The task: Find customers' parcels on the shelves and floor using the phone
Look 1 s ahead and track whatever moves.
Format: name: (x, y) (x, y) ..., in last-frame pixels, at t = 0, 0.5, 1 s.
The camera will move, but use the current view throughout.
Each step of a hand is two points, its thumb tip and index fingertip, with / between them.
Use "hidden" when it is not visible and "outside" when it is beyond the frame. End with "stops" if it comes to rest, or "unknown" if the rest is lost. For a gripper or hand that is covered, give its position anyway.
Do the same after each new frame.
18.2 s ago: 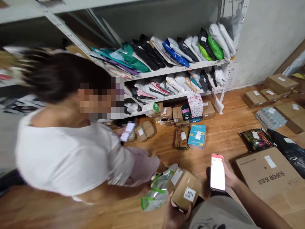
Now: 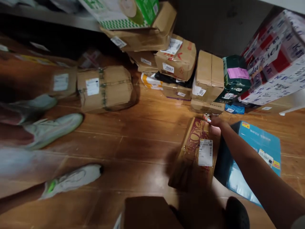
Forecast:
smartphone: (207, 118) (204, 192) hidden
cardboard box with red printing: (196, 155) (181, 207) (179, 217)
right hand: (206, 121)/(208, 120) (206, 206)/(204, 183) unknown

